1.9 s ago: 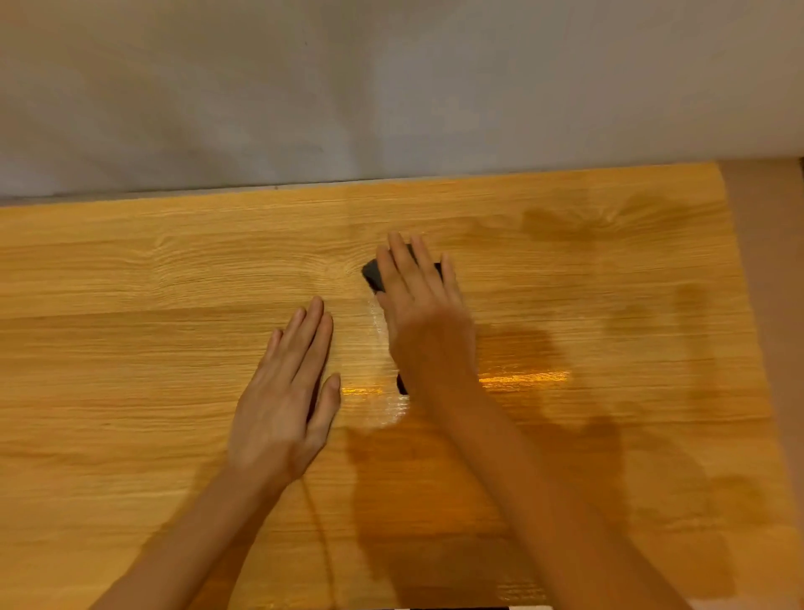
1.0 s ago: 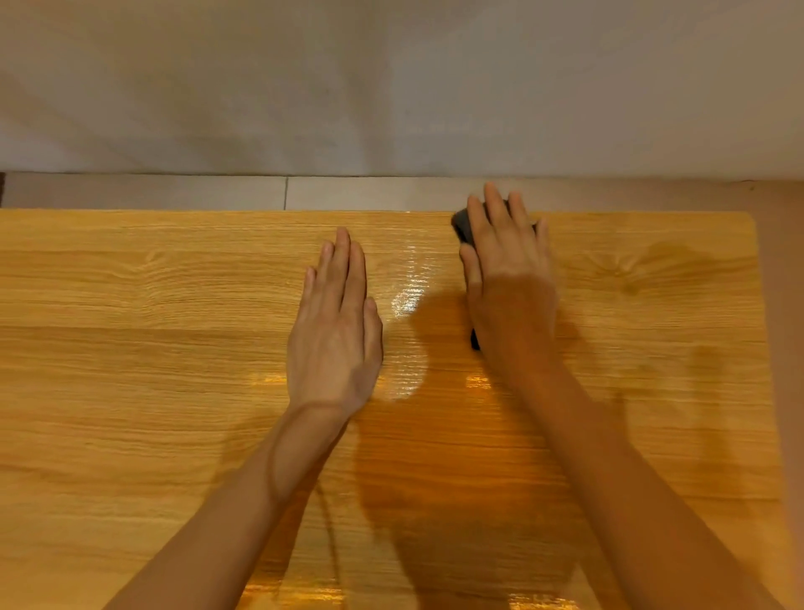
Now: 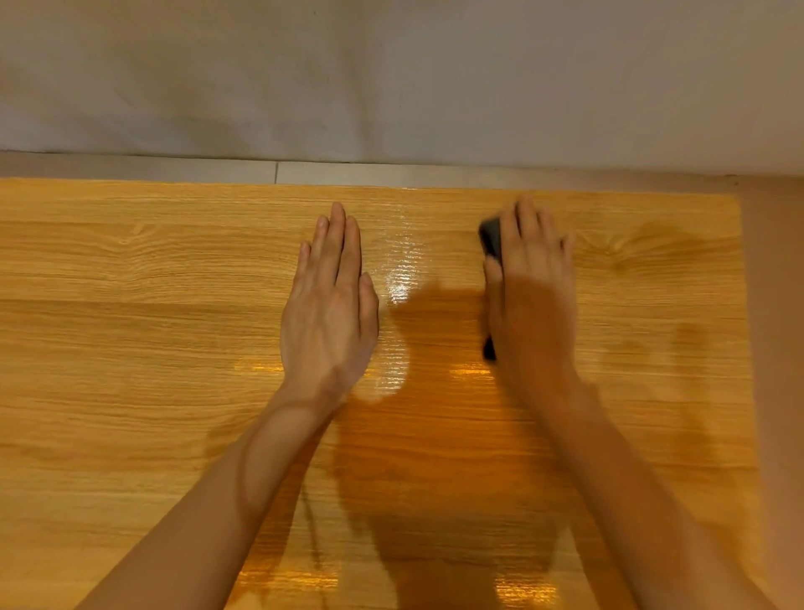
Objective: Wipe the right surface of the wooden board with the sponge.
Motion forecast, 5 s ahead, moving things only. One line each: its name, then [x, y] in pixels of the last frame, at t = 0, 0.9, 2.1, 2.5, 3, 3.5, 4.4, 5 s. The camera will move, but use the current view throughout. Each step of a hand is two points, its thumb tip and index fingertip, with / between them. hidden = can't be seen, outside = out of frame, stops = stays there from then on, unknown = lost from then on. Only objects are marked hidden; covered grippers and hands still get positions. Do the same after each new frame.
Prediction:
dark gray sponge: [519, 252] [497, 196] [510, 259] [533, 285] [519, 342] [571, 391] [627, 456] [524, 537]
left hand: [358, 270]/[342, 215] [360, 270]/[343, 216] [439, 304]/[430, 245] [436, 305]/[426, 249] [438, 308]/[426, 251] [448, 454]/[450, 387] [452, 454]/[454, 389] [469, 538]/[469, 470]
right hand: [496, 256]/[518, 207] [479, 168]/[487, 173] [487, 260]/[509, 212] [511, 278]/[545, 236] [496, 342]/[528, 298] [540, 389]/[589, 350] [597, 450]/[651, 416] [508, 547]/[530, 483]

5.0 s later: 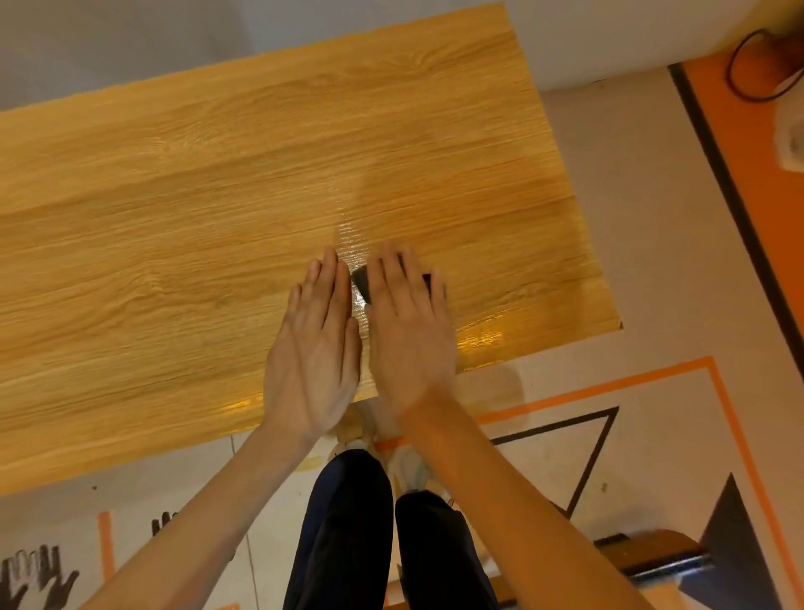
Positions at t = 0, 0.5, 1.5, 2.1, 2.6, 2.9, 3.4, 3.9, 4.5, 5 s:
dark gray sponge: [392, 294] [409, 315] [445, 355] [425, 361] [496, 331] [564, 226] [579, 283] [561, 167] [536, 107] [559, 164]
left hand: [347, 312]/[337, 262] [346, 313]/[336, 261] [346, 312]/[334, 261] [350, 316]/[338, 263] [355, 318]/[340, 262] [361, 316]/[345, 261] [452, 200]/[434, 153] [453, 201]/[435, 153] [449, 201]/[431, 153] [393, 129]/[369, 84]
right hand: [379, 305]/[382, 245] [392, 328]/[398, 272] [428, 364]/[448, 331] [410, 371]/[427, 334] [476, 342]/[497, 300] [545, 225]/[567, 187] [557, 312]/[592, 262] [560, 159]/[563, 145] [535, 93]/[535, 98] [542, 168]/[565, 140]

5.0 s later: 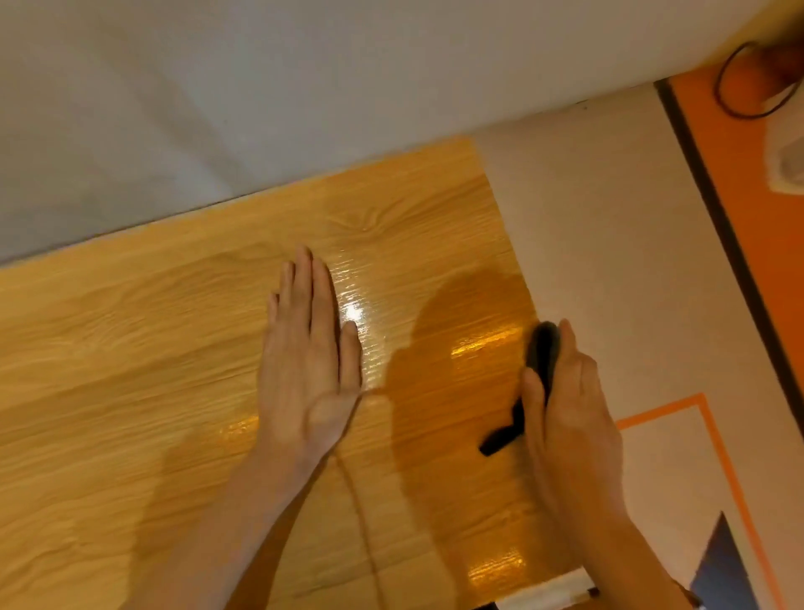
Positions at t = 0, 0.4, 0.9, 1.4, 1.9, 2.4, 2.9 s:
dark gray sponge: [543, 360] [494, 198] [350, 174] [420, 179] [535, 361] [568, 498] [570, 516]
left hand: [346, 317]/[314, 260] [338, 303]/[307, 248] [337, 303]/[306, 247] [339, 303]/[305, 246] [353, 379]/[323, 313] [484, 535]/[450, 457] [500, 572]/[442, 492]
right hand: [523, 371]/[550, 320] [486, 189]/[493, 184] [317, 182]/[321, 151] [399, 188]/[401, 135] [533, 366]/[523, 306] [561, 533]/[563, 462] [541, 536]/[557, 461]

